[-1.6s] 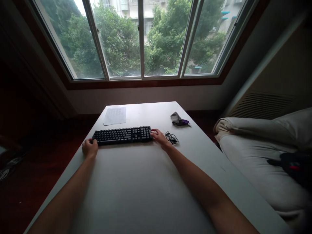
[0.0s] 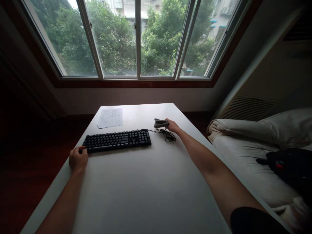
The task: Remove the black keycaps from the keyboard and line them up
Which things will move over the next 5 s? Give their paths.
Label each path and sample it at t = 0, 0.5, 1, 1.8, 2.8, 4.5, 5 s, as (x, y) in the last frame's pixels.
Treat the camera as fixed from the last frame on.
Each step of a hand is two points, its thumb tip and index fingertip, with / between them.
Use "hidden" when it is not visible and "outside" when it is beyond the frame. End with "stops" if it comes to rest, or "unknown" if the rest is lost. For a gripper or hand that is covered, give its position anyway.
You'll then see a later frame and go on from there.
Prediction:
grey cloth and purple tool bundle: hidden (154, 129) (128, 125) (105, 127) (104, 130) (108, 129) (108, 129)
left hand: (84, 150)/(84, 148) (88, 148)/(83, 145) (93, 148)/(88, 143) (86, 147)/(86, 144) (86, 152)/(87, 148) (97, 155)/(99, 154) (97, 155)/(99, 154)

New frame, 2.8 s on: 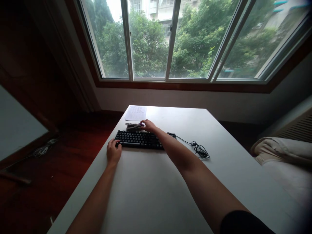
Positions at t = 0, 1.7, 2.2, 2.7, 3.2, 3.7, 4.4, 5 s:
left hand: (119, 144)/(120, 141) (128, 149)/(129, 148) (127, 149)/(129, 148) (130, 150)/(131, 149) (144, 156)/(145, 155) (159, 165)/(161, 160) (167, 166)/(167, 155) (165, 167)/(164, 155)

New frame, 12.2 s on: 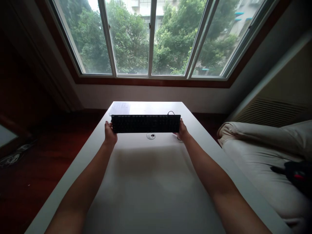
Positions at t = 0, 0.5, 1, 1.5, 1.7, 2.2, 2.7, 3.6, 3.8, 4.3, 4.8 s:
black wired keyboard: (146, 124) (154, 128) (155, 127) (153, 129) (151, 127) (146, 122) (148, 121) (149, 124) (148, 123) (146, 121) (142, 115)
left hand: (107, 122)/(114, 124) (118, 122)/(122, 122) (121, 128)/(126, 126) (128, 130)/(131, 130) (126, 130)/(129, 129) (121, 125)/(125, 124) (121, 124)/(125, 122) (123, 124)/(127, 123) (122, 125)/(127, 124) (120, 123)/(124, 122) (114, 122)/(119, 121)
right hand: (182, 119)/(175, 122) (189, 123)/(187, 123) unknown

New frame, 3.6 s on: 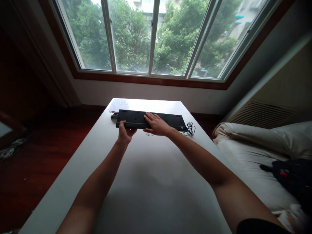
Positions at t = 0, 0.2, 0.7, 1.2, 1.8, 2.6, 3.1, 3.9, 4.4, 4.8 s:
black wired keyboard: (151, 121) (149, 120) (148, 117) (145, 112) (148, 115) (143, 113) (149, 132) (150, 135) (155, 133) (155, 133)
grey cloth and purple tool bundle: (114, 116) (114, 116) (114, 116) (114, 116) (114, 116) (114, 116) (114, 116) (114, 116) (114, 116) (125, 114)
left hand: (125, 120)/(129, 120) (125, 121)/(129, 120) (123, 119)/(127, 118) (117, 118)/(121, 117) (118, 118)/(122, 116) (87, 117)/(99, 111) (121, 125)/(119, 127) (119, 129)/(117, 131) (124, 121)/(122, 118) (129, 119)/(128, 112)
right hand: (143, 131)/(143, 115) (146, 119)/(147, 104) (148, 126)/(147, 116) (170, 123)/(168, 124) (177, 118)/(179, 112) (179, 117)/(180, 113) (176, 127)/(175, 127) (177, 128)/(177, 128) (172, 127)/(171, 128) (174, 127)/(173, 129)

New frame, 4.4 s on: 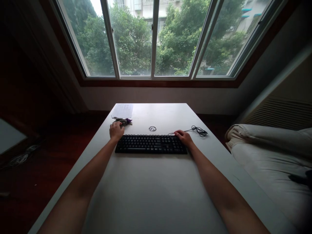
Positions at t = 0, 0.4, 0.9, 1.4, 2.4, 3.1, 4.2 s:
grey cloth and purple tool bundle: (123, 122) (122, 122) (118, 128) (115, 125) (112, 131) stops
small thin cleaning brush: hidden hidden (127, 124) (128, 123) (126, 131) (125, 127) (147, 142)
left hand: (123, 127)/(121, 124) (129, 125)/(128, 117) (127, 125)/(126, 121) (127, 125)/(127, 124) (126, 131)/(126, 131) (126, 128)/(126, 128) (142, 142)/(139, 142)
right hand: (175, 133)/(174, 134) (178, 133)/(176, 135) (175, 134)/(172, 135) (177, 132)/(173, 135) (182, 131)/(180, 135) (170, 135)/(169, 135) (153, 147)/(151, 139)

